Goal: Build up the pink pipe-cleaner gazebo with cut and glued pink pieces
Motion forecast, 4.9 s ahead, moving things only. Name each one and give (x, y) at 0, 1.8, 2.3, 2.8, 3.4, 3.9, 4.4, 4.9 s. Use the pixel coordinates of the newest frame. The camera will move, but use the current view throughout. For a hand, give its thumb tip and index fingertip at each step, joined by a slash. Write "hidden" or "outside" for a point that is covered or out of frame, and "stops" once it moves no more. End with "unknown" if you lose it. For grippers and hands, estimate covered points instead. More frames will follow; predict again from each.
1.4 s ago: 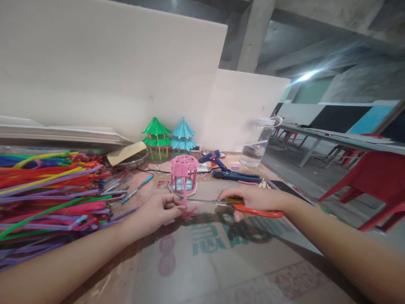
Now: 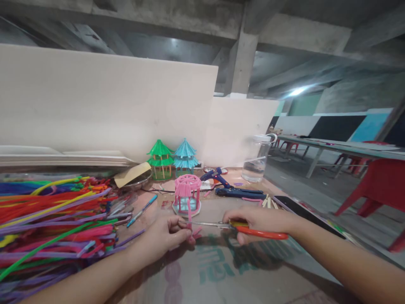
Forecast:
scissors with yellow and orange handles: (235, 227) (236, 239) stops
pink pipe-cleaner strip: (190, 215) (170, 220) (170, 220) (170, 220) (181, 219) (191, 217) stops
short pink pipe-cleaner piece: hidden (169, 200) (172, 201) (172, 202) (173, 204) (179, 211) hidden hidden
left hand: (196, 232)/(190, 238) (179, 203)/(175, 209) (182, 203)/(176, 209) unknown
right hand: (235, 245)/(228, 232) (251, 245)/(223, 237) unknown

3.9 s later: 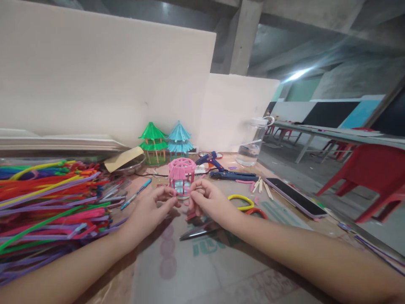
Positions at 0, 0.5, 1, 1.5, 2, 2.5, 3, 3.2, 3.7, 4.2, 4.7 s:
pink pipe-cleaner strip: (184, 198) (185, 196) (186, 197) (183, 199) (182, 201) (182, 202) (184, 202) (184, 199) (186, 202) (187, 208) (184, 202)
short pink pipe-cleaner piece: (172, 193) hidden hidden hidden hidden hidden hidden hidden hidden hidden (191, 203)
left hand: (180, 198)/(178, 200) (183, 199)/(185, 205) (187, 209)/(186, 216) (187, 205)/(183, 214) (188, 204)/(181, 217) (188, 205)/(182, 215) (188, 207)/(182, 218) (188, 207)/(183, 217) (189, 213)/(185, 222) (190, 214)/(188, 222) (189, 208)/(185, 216)
right hand: (188, 191)/(190, 190) (184, 205)/(185, 200) (183, 204)/(180, 190) (181, 214)/(177, 189) (181, 219)/(176, 190) (181, 219)/(175, 190) (180, 220)/(175, 191) (181, 212)/(176, 190) (183, 204)/(186, 204) (185, 201)/(187, 205) (202, 192)/(199, 195)

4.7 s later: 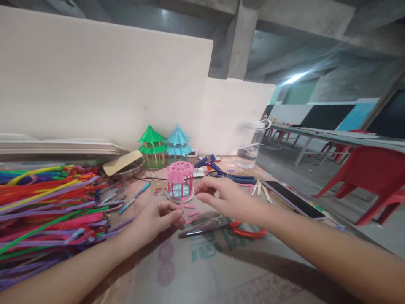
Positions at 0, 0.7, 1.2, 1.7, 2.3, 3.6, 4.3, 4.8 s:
scissors with yellow and orange handles: (225, 223) (228, 222) (236, 205) (228, 216) stops
pink pipe-cleaner strip: (182, 205) (177, 200) (181, 204) (183, 208) (183, 209) (182, 207) (186, 213) (180, 200)
left hand: (187, 212)/(183, 220) (187, 202)/(178, 211) (188, 211)/(182, 220) (186, 213)/(184, 221) (187, 213)/(184, 221) (188, 211)/(180, 220) (188, 217)/(187, 225) (187, 206)/(182, 213)
right hand: (200, 196)/(197, 198) (242, 220)/(221, 217) (232, 216)/(223, 206) (225, 231)/(222, 222) (225, 235)/(226, 227) (230, 234)/(226, 236) (226, 237)/(224, 230) unknown

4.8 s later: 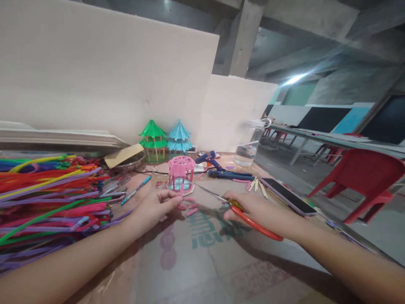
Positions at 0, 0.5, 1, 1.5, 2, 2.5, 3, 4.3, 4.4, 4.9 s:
scissors with yellow and orange handles: (229, 211) (226, 210) (224, 215) (231, 209) (231, 209) (231, 209) (231, 209) (235, 201) (232, 201) (225, 207)
pink pipe-cleaner strip: (182, 193) (181, 197) (182, 203) (187, 201) (190, 210) (190, 207) (188, 205) (185, 200) (187, 201) (190, 204)
left hand: (189, 198)/(183, 206) (182, 203)/(182, 208) (183, 206)/(183, 209) (193, 207)/(187, 214) (193, 213)/(189, 221) (195, 214)/(190, 221) (194, 209)/(189, 216) (191, 205)/(188, 212) (191, 206)/(190, 212) (193, 214)/(193, 216)

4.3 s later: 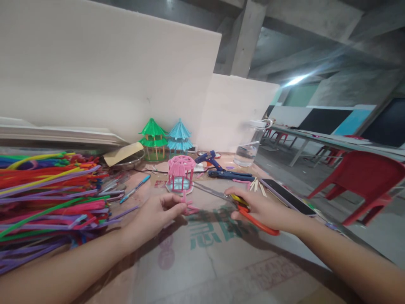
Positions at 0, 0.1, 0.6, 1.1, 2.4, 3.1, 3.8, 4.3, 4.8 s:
scissors with yellow and orange handles: (234, 201) (231, 201) (225, 207) (225, 211) (229, 213) (229, 213) (230, 215) (236, 202) (240, 196)
pink pipe-cleaner strip: (185, 199) (186, 200) (189, 203) (190, 206) (191, 205) (191, 205) (189, 206) (189, 208) hidden
left hand: (190, 204)/(187, 212) (190, 206)/(190, 212) (192, 214)/(192, 216) (194, 217)/(196, 219) (195, 215)/(193, 220) (194, 215)/(192, 222) (195, 213)/(190, 222) (192, 209)/(190, 216) (175, 195)/(175, 197)
right hand: (232, 215)/(223, 197) (229, 219)/(221, 198) (224, 229)/(218, 209) (224, 231)/(219, 214) (230, 233)/(228, 222) (232, 231)/(228, 223) (231, 227)/(225, 224) (237, 218)/(234, 208) (241, 207)/(239, 200)

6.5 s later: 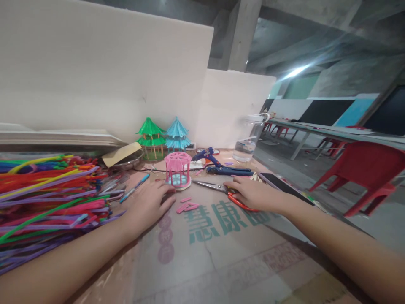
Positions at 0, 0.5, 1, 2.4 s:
left hand: (175, 197)/(176, 194) (174, 196)/(179, 190) (172, 194)/(178, 196) (200, 257)/(220, 222)
right hand: (232, 194)/(224, 187) (232, 193)/(224, 187) (230, 193)/(223, 187) (199, 225)/(196, 217)

